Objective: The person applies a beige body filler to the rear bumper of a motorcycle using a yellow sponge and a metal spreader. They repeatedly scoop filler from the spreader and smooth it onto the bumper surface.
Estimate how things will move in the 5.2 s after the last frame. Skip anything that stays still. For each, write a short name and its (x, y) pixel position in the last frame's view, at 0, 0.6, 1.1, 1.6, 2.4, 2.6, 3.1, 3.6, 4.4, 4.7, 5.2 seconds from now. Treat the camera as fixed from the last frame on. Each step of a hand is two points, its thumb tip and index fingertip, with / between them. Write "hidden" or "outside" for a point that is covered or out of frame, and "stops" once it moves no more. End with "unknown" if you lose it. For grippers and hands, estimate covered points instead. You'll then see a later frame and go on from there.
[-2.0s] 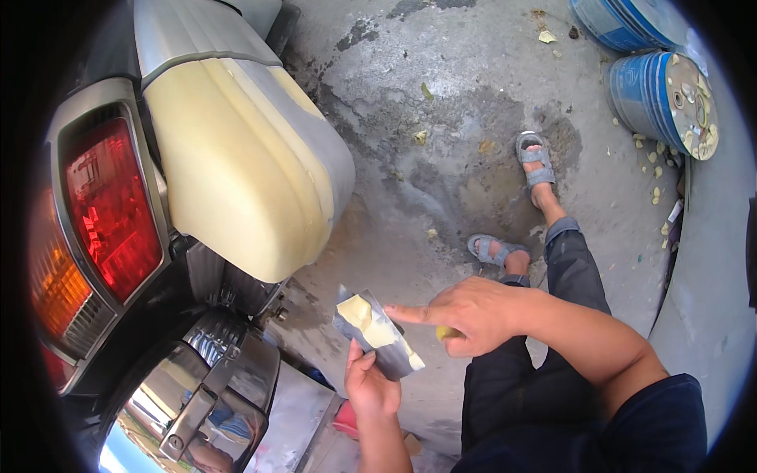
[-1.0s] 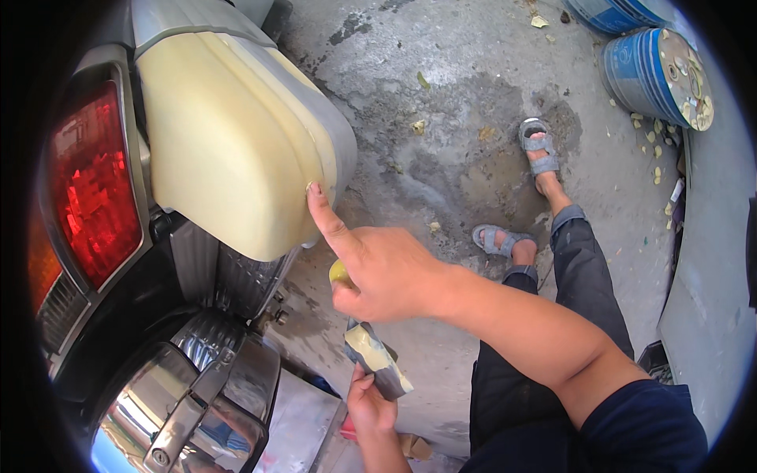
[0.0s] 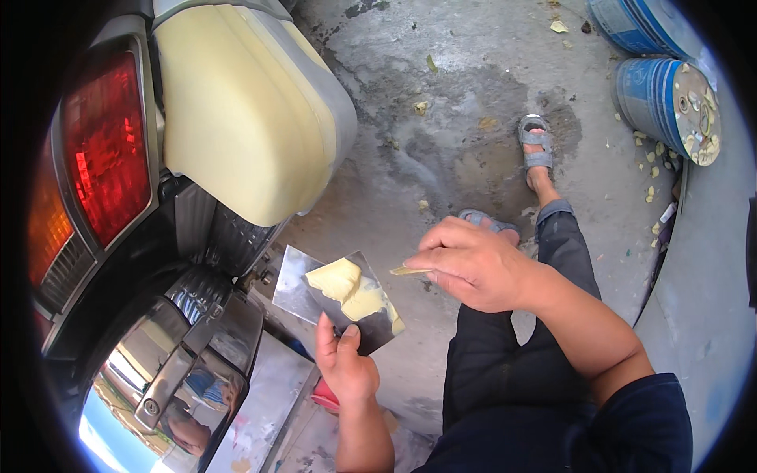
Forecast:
metal scraper blades with beige filler: (343, 298) (334, 287) (420, 305) (446, 309) (448, 313) (444, 314) (441, 314) (435, 322) (356, 278) (349, 276) (327, 285)
yellow plastic spreader: (414, 271) (428, 222) (383, 53) (266, 1) (252, 17) (258, 27) (284, 61) (316, 100) (420, 229) (416, 283) (407, 257)
left hand: (352, 330)/(334, 297) (355, 329)/(331, 295) (426, 333)/(417, 306) (450, 333)/(442, 311) (452, 334)/(446, 313) (450, 337)/(445, 316) (447, 336)/(443, 317) (437, 345)/(433, 325) (353, 304)/(341, 266) (347, 302)/(330, 266) (348, 313)/(325, 285)
right hand: (441, 278)/(414, 263) (448, 231)/(427, 216) (388, 56)/(371, 53) outside/(265, 0) (279, 6)/(254, 19) (291, 13)/(261, 30) (318, 48)/(289, 61) (349, 91)/(322, 99) (423, 233)/(411, 212) (418, 294)/(401, 277) (417, 299)/(401, 291)

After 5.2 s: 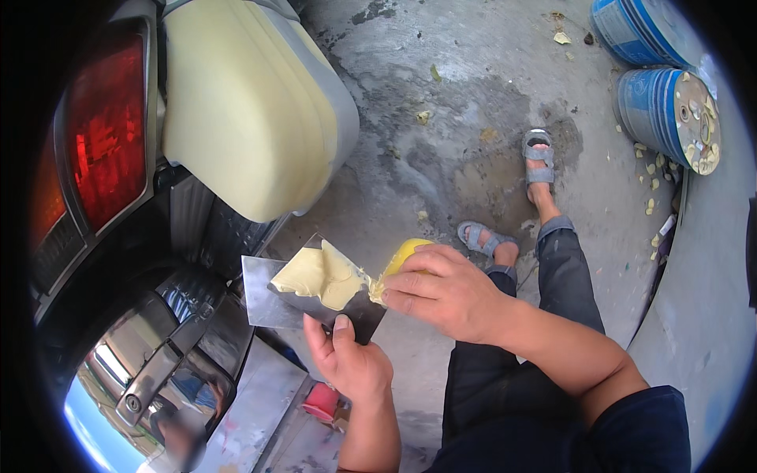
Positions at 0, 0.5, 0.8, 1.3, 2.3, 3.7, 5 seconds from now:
metal scraper blades with beige filler: (319, 290) (346, 320) (367, 332) (362, 340) (344, 350) (328, 311) (391, 308)
yellow plastic spreader: (402, 263) (356, 88) (313, 89) (329, 141) (335, 197) (408, 176) (247, 16)
left hand: (340, 319)/(317, 290) (362, 345)/(345, 323) (381, 358)/(368, 334) (376, 363)/(363, 342) (356, 371)/(340, 350) (330, 339)/(312, 303) (392, 332)/(381, 302)
right hand: (412, 306)/(395, 297) (380, 91)/(357, 82) (350, 86)/(311, 84) (360, 147)/(335, 143) (357, 216)/(340, 199) (431, 186)/(414, 172) (280, 9)/(251, 18)

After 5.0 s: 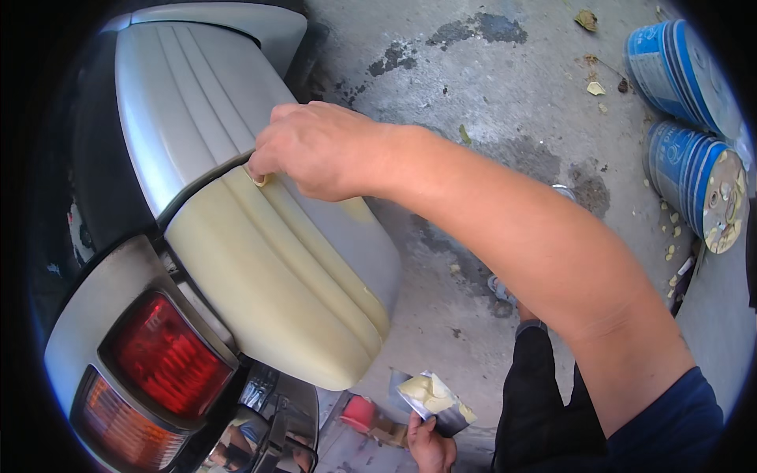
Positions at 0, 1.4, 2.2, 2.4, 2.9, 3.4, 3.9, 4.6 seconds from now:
metal scraper blades with beige filler: (433, 402) (436, 402) (421, 404) (410, 399) (411, 397) (424, 404) (411, 406) (401, 404)
yellow plastic spreader: (260, 176) (355, 292) (393, 371) (434, 390) (443, 327) (381, 295) (402, 320) (410, 337)
left hand: (434, 422)/(425, 395) (436, 421)/(428, 396) (420, 420)/(410, 396) (412, 419)/(399, 391) (411, 417)/(400, 390) (424, 422)/(414, 396) (412, 422)/(403, 398) (400, 417)/(392, 396)
right hand: (297, 161)/(266, 174) (389, 277)/(363, 285) (412, 374)/(398, 368) (443, 394)/(431, 390) (466, 330)/(447, 330) (409, 286)/(384, 294) (413, 330)/(399, 333) (409, 339)/(403, 326)

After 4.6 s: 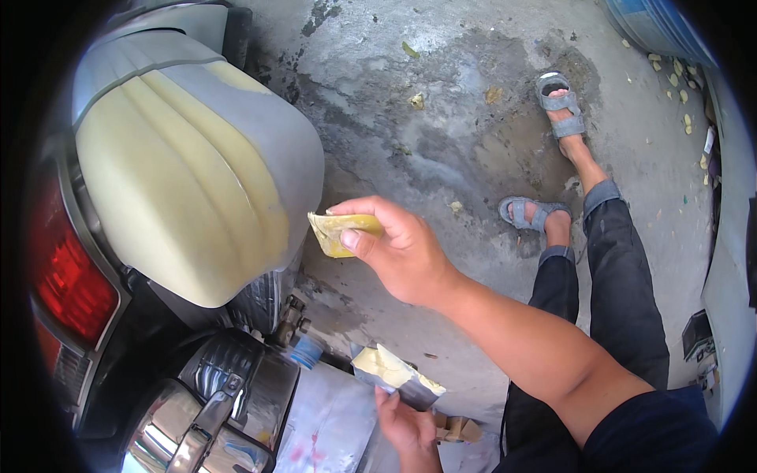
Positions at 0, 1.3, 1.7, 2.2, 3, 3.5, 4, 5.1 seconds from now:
metal scraper blades with beige filler: (396, 375) (395, 372) (399, 365) (403, 363) (405, 362) (437, 342) (438, 338) (453, 385)
yellow plastic spreader: (343, 233) (334, 190) (290, 141) (289, 178) (293, 225) (269, 73) (190, 84) (240, 277)
left hand: (397, 395)/(383, 366) (398, 396)/(380, 363) (400, 392)/(385, 355) (403, 390)/(388, 352) (407, 390)/(391, 352) (439, 373)/(425, 336) (440, 372)/(428, 333) (422, 390)/(417, 359)
right hand: (340, 234)/(327, 215) (336, 184)/(325, 166) (311, 144)/(288, 130) (326, 196)/(290, 169) (332, 213)/(301, 194) (227, 49)/(225, 59) (140, 84)/(148, 83) (237, 292)/(215, 191)

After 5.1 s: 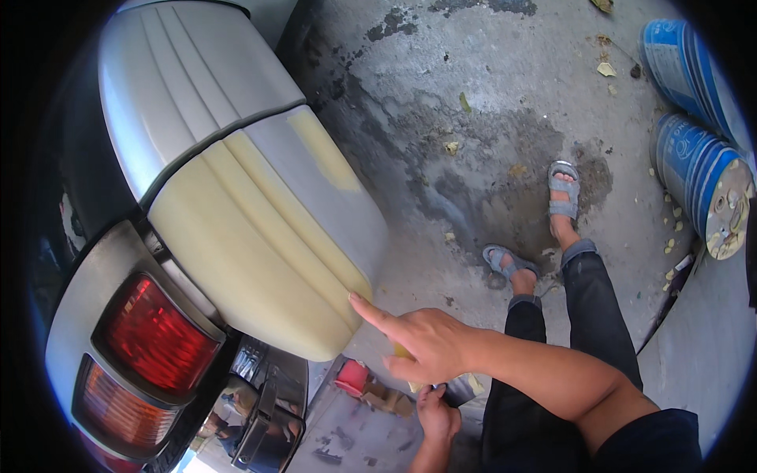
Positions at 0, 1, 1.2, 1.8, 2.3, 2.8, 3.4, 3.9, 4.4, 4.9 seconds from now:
metal scraper blades with beige filler: (459, 385) (442, 363) (437, 365) (422, 384) (408, 426) outside outside outside outside outside
yellow plastic spreader: (406, 361) (518, 379) (534, 374) (525, 351) (513, 427) outside outside outside outside outside
left hand: (442, 387)/(439, 369) (436, 383)/(435, 348) (432, 388)/(429, 350) (421, 405)/(413, 374) (408, 444)/(397, 413) outside/(389, 472) outside outside outside outside
right hand: (394, 363)/(359, 291) (507, 376)/(459, 358) (518, 370)/(491, 347) (523, 354)/(518, 332) (513, 431)/(508, 410) outside outside outside outside outside

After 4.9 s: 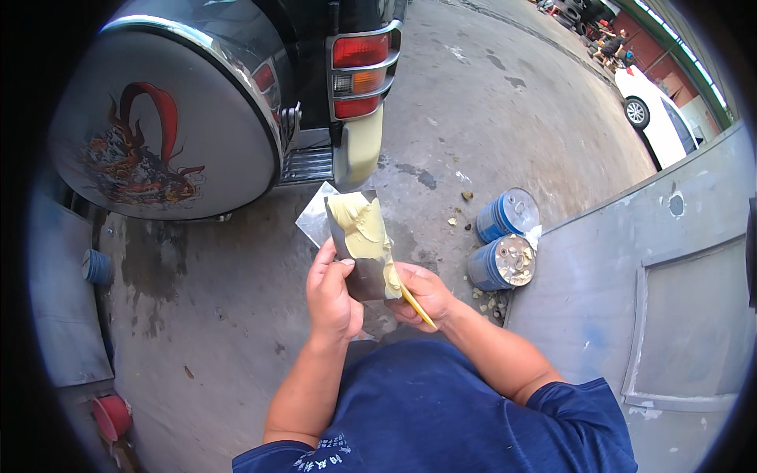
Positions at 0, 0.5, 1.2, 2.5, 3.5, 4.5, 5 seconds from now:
metal scraper blades with beige filler: (357, 242) (370, 240) (416, 221) (383, 214) (342, 271) (347, 269) (342, 274)
yellow plastic spreader: (414, 303) (426, 253) (453, 234) (425, 225) (389, 161) (372, 129) (369, 147)
left hand: (347, 263)/(351, 227) (362, 251)/(366, 228) (417, 220)/(413, 220) (389, 225)/(377, 211) (346, 278)/(340, 269) (352, 273)/(346, 270) (345, 279)/(340, 274)
right hand: (393, 262)/(386, 284) (421, 263)/(435, 248) (451, 227)/(451, 230) (428, 236)/(425, 227) (392, 165)/(388, 159) (379, 136)/(371, 130) (377, 154)/(369, 148)

